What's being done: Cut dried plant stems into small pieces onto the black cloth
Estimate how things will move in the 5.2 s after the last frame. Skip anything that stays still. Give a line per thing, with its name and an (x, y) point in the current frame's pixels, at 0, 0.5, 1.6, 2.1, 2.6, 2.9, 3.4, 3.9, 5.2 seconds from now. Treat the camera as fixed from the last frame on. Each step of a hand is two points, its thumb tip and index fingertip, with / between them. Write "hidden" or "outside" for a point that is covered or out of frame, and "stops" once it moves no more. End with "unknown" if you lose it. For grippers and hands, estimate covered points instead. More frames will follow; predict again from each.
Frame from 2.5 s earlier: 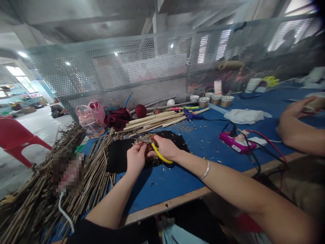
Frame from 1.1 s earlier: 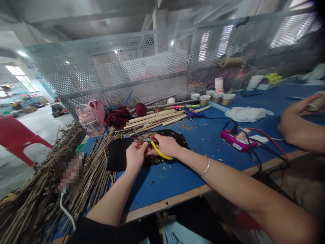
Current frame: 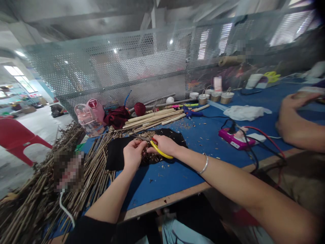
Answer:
left hand: (147, 141)/(144, 143) (139, 137)/(141, 140) (147, 142)/(147, 141) (146, 141)/(146, 144) (146, 141)/(147, 144) (144, 140)/(146, 143) (147, 139)/(150, 141) (148, 144)/(152, 145) (147, 143)/(150, 146)
right hand: (147, 152)/(154, 144) (147, 148)/(154, 139) (147, 154)/(154, 140) (147, 152)/(155, 143) (149, 150)/(157, 145) (150, 154)/(154, 141) (148, 152)/(152, 135) (148, 157)/(154, 143) (151, 156)/(153, 140)

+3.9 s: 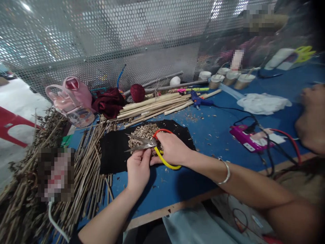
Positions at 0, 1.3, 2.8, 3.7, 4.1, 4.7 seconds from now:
left hand: (151, 149)/(155, 148) (150, 148)/(152, 148) (149, 149)/(153, 154) (149, 147)/(151, 147) (151, 149)/(156, 152) (147, 148)/(151, 154)

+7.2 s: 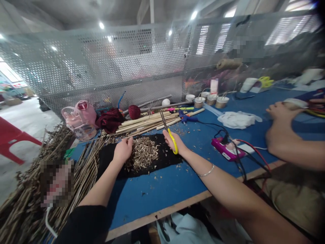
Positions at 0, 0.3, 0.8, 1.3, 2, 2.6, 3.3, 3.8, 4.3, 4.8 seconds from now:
scissors with yellow and red handles: (168, 130) (167, 131) (164, 136) (168, 129) (168, 132) (151, 135) (149, 148) (147, 152) stops
left hand: (133, 138)/(133, 145) (134, 139)/(133, 146) (129, 142)/(129, 150) (122, 152)/(122, 153) (112, 154)/(112, 151) (140, 149)/(144, 150) (139, 153)/(141, 154) (140, 154)/(142, 154) (139, 154)/(142, 155) (137, 153)/(138, 156)
right hand: (164, 131)/(166, 139) (162, 133)/(167, 140) (170, 142)/(170, 139) (174, 135)/(173, 132) (173, 138)/(173, 136) (148, 140)/(153, 139) (145, 165)/(149, 145) (143, 169)/(147, 149) (143, 169)/(151, 154) (143, 166)/(151, 153)

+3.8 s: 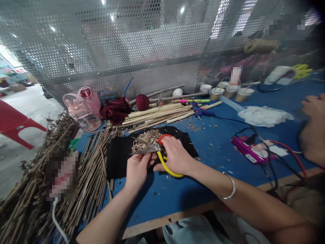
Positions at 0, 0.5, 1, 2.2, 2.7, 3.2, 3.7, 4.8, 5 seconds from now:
scissors with yellow and red handles: (159, 149) (160, 151) (159, 149) (159, 150) (159, 152) (160, 152) (164, 156) stops
left hand: (152, 152)/(153, 151) (151, 152)/(154, 153) (149, 150)/(149, 153) (152, 153)/(154, 154) (151, 152)/(153, 155) (152, 154)/(155, 156) (155, 156)/(158, 160) stops
right hand: (155, 168)/(159, 145) (154, 168)/(162, 151) (155, 164)/(163, 150) (154, 172)/(161, 150) (154, 169)/(161, 151) (154, 169)/(161, 150) (158, 173)/(166, 156) stops

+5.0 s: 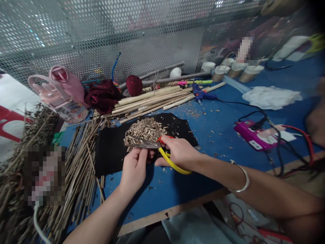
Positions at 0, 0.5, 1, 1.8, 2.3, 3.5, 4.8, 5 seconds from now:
scissors with yellow and red handles: (159, 146) (159, 147) (158, 147) (164, 135) (163, 138) (158, 147) (158, 143) (157, 144)
left hand: (148, 148)/(152, 151) (149, 150)/(154, 158) (148, 149)/(152, 159) (156, 155)/(154, 164) (154, 153)/(156, 162) (145, 150)/(148, 159) (139, 144)/(138, 141) (140, 146)/(139, 143)
right hand: (155, 165)/(163, 147) (154, 174)/(158, 144) (153, 164)/(162, 145) (156, 149)/(161, 145) (155, 154)/(161, 144) (153, 170)/(161, 147) (153, 165)/(161, 143) (152, 167)/(161, 145)

